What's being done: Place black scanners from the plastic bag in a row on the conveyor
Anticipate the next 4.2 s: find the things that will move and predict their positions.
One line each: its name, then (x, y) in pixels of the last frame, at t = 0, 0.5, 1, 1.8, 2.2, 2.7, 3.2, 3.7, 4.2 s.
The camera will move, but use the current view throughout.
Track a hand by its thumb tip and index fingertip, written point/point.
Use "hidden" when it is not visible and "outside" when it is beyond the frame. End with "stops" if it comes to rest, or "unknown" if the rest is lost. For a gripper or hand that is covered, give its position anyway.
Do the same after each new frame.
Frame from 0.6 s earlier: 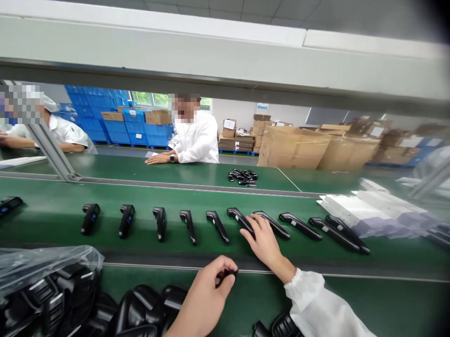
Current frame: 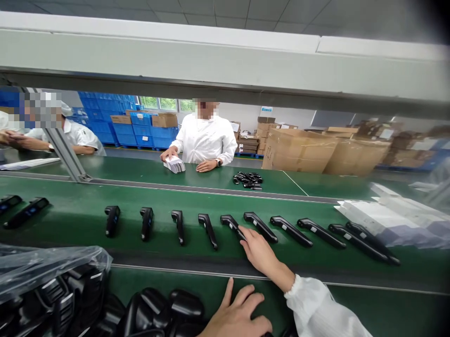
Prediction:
black scanner cover: hidden (233, 275) (241, 239) hidden hidden hidden hidden hidden hidden
black scanner cover: hidden hidden hidden (208, 285) (213, 268) (228, 249) (254, 234) hidden hidden
black scanner cover: hidden hidden hidden hidden hidden (214, 279) (214, 266) (224, 265) (244, 239)
left hand: outside (228, 276)/(232, 275) (192, 308)/(197, 291) (201, 283)/(207, 275) (210, 265)/(215, 269) (226, 246)/(228, 252) (224, 258)/(216, 240) (230, 272)/(228, 265) (217, 272)/(221, 246)
right hand: (244, 239)/(238, 228) (237, 243)/(231, 235) (237, 240)/(233, 233) (235, 249)/(230, 235) (218, 277)/(214, 278) (232, 250)/(233, 241) (259, 241)/(250, 226) (240, 250)/(233, 232) (244, 245)/(239, 241)

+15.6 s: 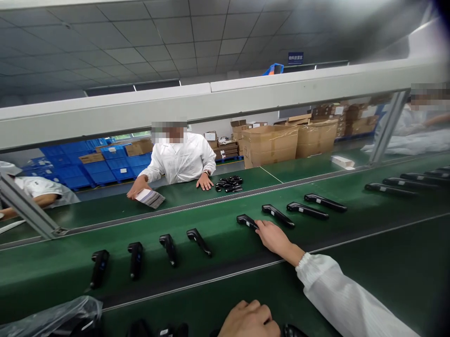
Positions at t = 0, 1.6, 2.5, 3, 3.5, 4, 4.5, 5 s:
black scanner cover: hidden (230, 322) (227, 243) hidden hidden hidden hidden hidden
black scanner cover: hidden hidden hidden hidden hidden outside (224, 306) (255, 239)
right hand: (259, 231)/(255, 224) (236, 237)/(234, 232) (221, 255)/(215, 244) (232, 240)/(236, 233) (225, 248)/(220, 237) outside (231, 330)/(222, 306) (252, 241)/(250, 236)

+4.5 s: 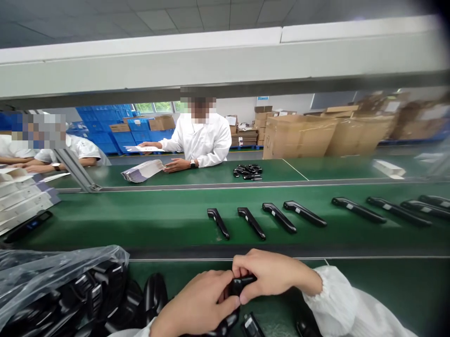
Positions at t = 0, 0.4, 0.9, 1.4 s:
black scanner cover: (241, 285) (274, 230) (269, 220) hidden
black scanner cover: hidden (226, 284) (217, 258) (232, 247)
left hand: (237, 305)/(237, 301) (228, 292)/(219, 296) (224, 256)/(218, 253) (231, 255)/(227, 252)
right hand: (245, 307)/(237, 284) (270, 231)/(267, 226) (271, 222)/(271, 218) (235, 254)/(231, 252)

